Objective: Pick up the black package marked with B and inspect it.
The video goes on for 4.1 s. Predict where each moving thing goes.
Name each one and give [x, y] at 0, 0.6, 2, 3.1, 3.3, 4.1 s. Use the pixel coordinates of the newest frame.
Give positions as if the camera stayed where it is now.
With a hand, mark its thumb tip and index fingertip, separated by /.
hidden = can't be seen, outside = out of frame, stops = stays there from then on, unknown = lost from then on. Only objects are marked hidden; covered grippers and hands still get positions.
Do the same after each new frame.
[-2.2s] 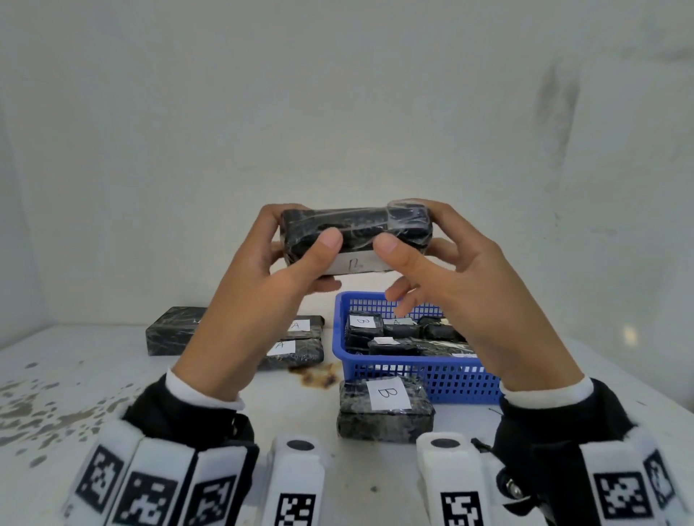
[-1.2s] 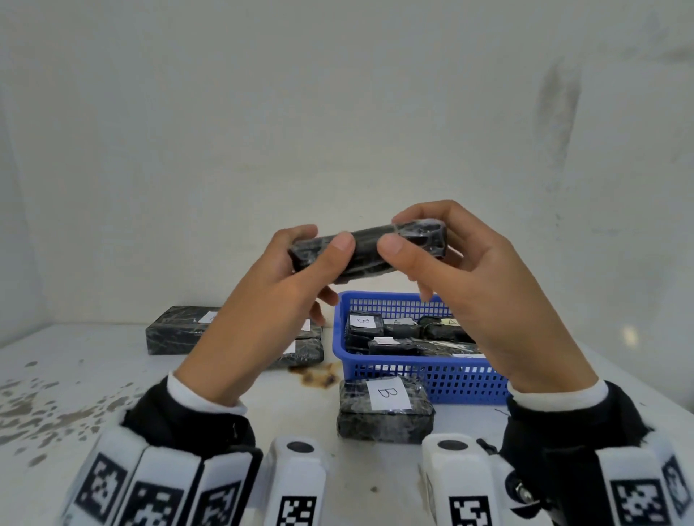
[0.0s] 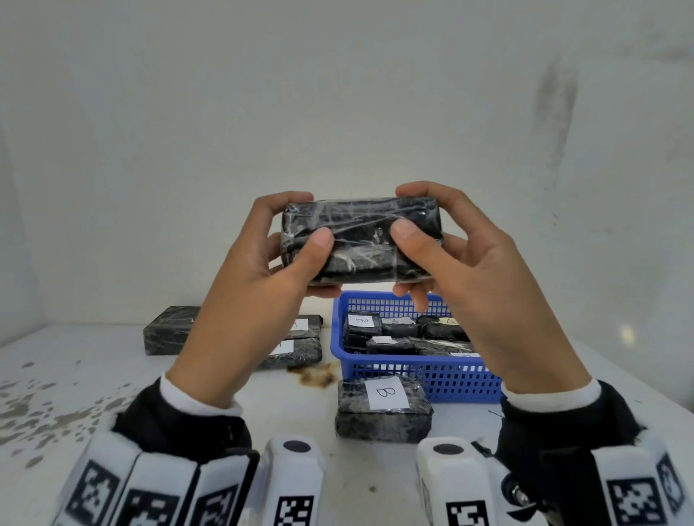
small black wrapped package labeled B: [361, 240] [369, 259] [363, 234] [367, 242] [366, 237] [367, 248]
left hand: [330, 228]/[322, 200] [344, 232]/[337, 217] [320, 217]/[334, 216] [368, 261]/[328, 193] [362, 250]/[330, 186] [349, 245]/[325, 208]
right hand: [393, 226]/[393, 194] [392, 216]/[395, 223] [413, 216]/[390, 215] [398, 247]/[409, 186] [403, 247]/[400, 189] [369, 255]/[393, 188]

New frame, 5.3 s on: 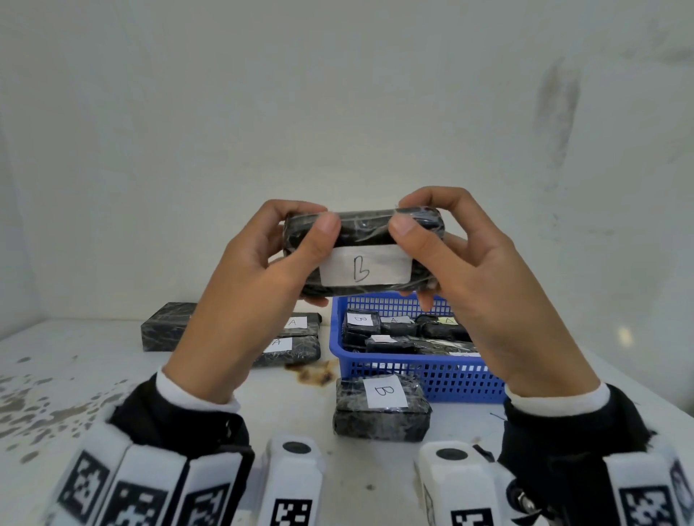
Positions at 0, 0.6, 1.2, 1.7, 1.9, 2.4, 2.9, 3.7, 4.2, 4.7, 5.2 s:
small black wrapped package labeled B: [363, 252] [359, 251] [360, 258] [356, 242] [352, 247] [374, 239] [367, 253] [371, 238] [378, 252] [369, 267] [370, 276]
left hand: [339, 221]/[339, 222] [315, 210]/[340, 233] [345, 216]/[332, 239] [351, 238]/[336, 212] [372, 259]/[338, 208] [367, 230]/[364, 207] [353, 219]/[363, 238] [355, 251]/[344, 196] [370, 265]/[356, 201] [356, 240]/[352, 211] [359, 234]/[355, 216]
right hand: [398, 228]/[395, 211] [394, 207]/[388, 214] [382, 229]/[375, 241] [396, 235]/[384, 234] [393, 232]/[375, 200] [398, 240]/[381, 215] [370, 276]/[375, 235] [378, 257]/[401, 170] [381, 240]/[403, 181] [375, 241]/[387, 193] [387, 233]/[381, 215]

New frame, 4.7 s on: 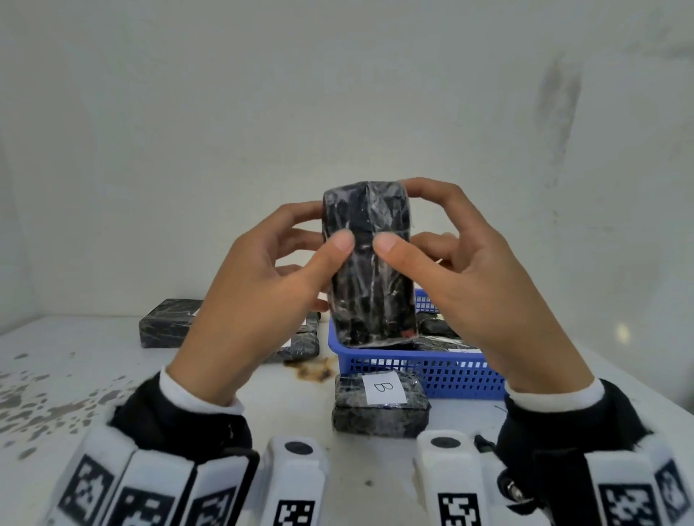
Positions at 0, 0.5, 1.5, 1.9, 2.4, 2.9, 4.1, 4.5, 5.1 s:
small black wrapped package labeled B: [369, 262] [369, 272] [370, 237] [362, 225] [371, 235] [375, 252] [367, 257] [383, 265] [369, 226]
left hand: [356, 235]/[351, 206] [358, 228]/[354, 210] [369, 212]/[387, 198] [347, 240]/[343, 199] [355, 241]/[353, 199] [361, 243]/[350, 178] [356, 225]/[362, 216] [386, 253]/[378, 196] [365, 253]/[318, 182]
right hand: [375, 235]/[387, 187] [387, 228]/[381, 209] [376, 230]/[372, 220] [369, 252]/[403, 169] [369, 248]/[407, 158] [372, 239]/[396, 168] [391, 233]/[373, 212] [402, 207]/[388, 214] [404, 245]/[407, 164]

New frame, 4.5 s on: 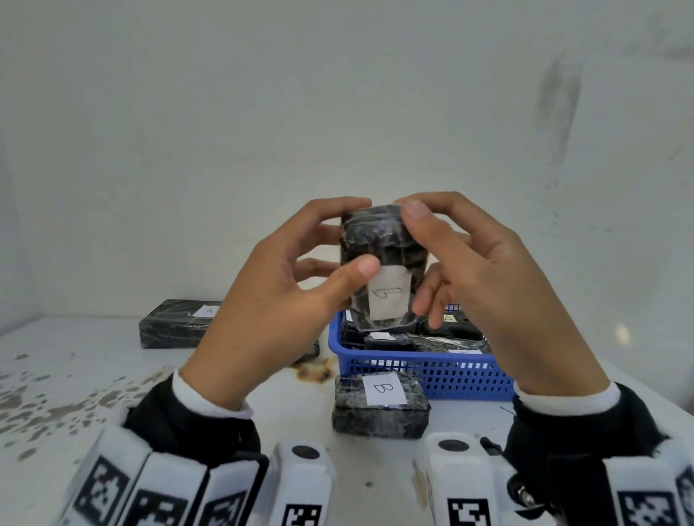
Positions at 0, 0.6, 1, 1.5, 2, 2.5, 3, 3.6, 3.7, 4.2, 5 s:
small black wrapped package labeled B: [383, 267] [369, 229] [366, 239] [339, 233] [222, 310] [172, 349] [187, 346] [166, 356] stops
thick black wrapped package labeled B: [381, 405] [381, 405] [381, 405] [381, 405] [381, 405] [381, 405] [381, 405] [381, 405] [381, 405] [385, 407] [333, 230]
left hand: [386, 255]/[378, 197] [365, 254]/[318, 184] [358, 242]/[333, 209] [346, 246]/[317, 217] [243, 333]/[228, 307] [182, 362]/[159, 341] [187, 357]/[160, 339] [236, 343]/[236, 357] [261, 355]/[260, 365] [331, 373]/[333, 387] [308, 258]/[304, 200]
right hand: [402, 209]/[388, 215] [404, 246]/[407, 166] [395, 249]/[396, 196] [382, 232]/[381, 208] [293, 317]/[306, 302] [237, 414]/[249, 384] [234, 426]/[248, 394] [378, 349]/[375, 357] [416, 352]/[417, 365] [399, 390]/[408, 385] [390, 273]/[398, 217]

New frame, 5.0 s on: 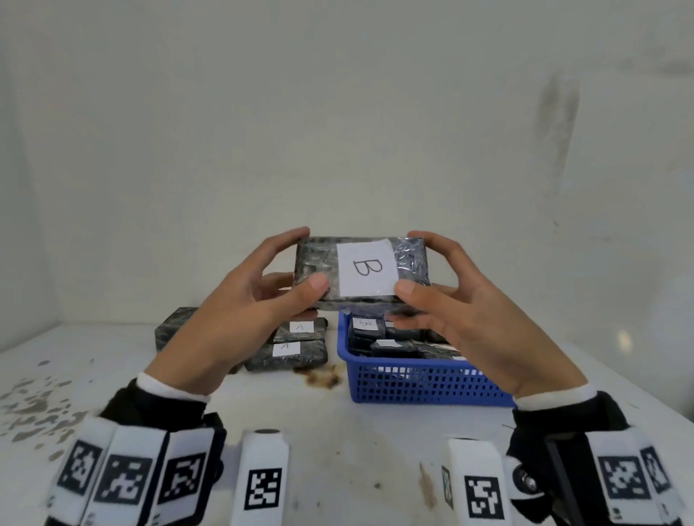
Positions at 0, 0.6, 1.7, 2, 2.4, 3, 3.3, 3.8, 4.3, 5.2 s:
thick black wrapped package labeled B: [361, 273] [328, 271] [345, 273] [347, 284] [348, 284] [338, 278] [337, 260] [347, 261] [347, 268] [347, 286]
left hand: [325, 277]/[319, 221] [322, 289]/[299, 201] [303, 244]/[307, 205] [343, 253]/[312, 211] [342, 266]/[301, 204] [323, 245]/[295, 207] [330, 245]/[291, 195] [330, 265]/[313, 217] [352, 252]/[318, 225] [331, 249]/[323, 240]
right hand: [398, 289]/[405, 236] [370, 293]/[379, 230] [381, 256]/[377, 234] [384, 257]/[378, 236] [363, 272]/[378, 237] [385, 256]/[381, 215] [380, 254]/[378, 213] [372, 268]/[381, 222] [370, 270]/[376, 232] [389, 250]/[376, 234]

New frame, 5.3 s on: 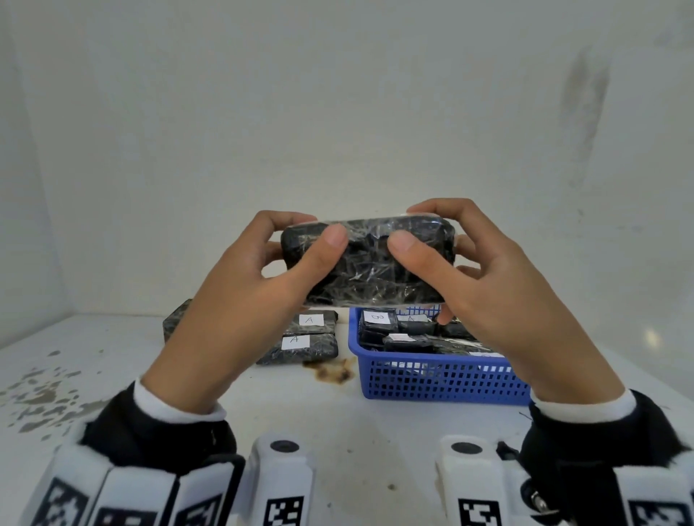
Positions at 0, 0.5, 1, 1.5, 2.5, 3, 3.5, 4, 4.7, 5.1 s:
thick black wrapped package labeled B: [369, 260] [366, 230] [369, 234] [372, 257] [370, 240] [368, 249] [362, 254] [371, 264] [371, 230] [371, 248]
left hand: [347, 230]/[333, 218] [359, 267]/[313, 175] [362, 252]/[317, 170] [353, 250]/[326, 202] [339, 242]/[315, 196] [363, 243]/[332, 208] [326, 207]/[332, 220] [359, 240]/[340, 217] [362, 245]/[313, 172] [345, 243]/[321, 182]
right hand: [405, 237]/[398, 214] [392, 235]/[414, 171] [399, 253]/[412, 180] [391, 248]/[401, 208] [398, 246]/[415, 158] [378, 254]/[401, 201] [419, 233]/[394, 211] [388, 256]/[401, 229] [400, 255]/[415, 162] [385, 253]/[400, 193]

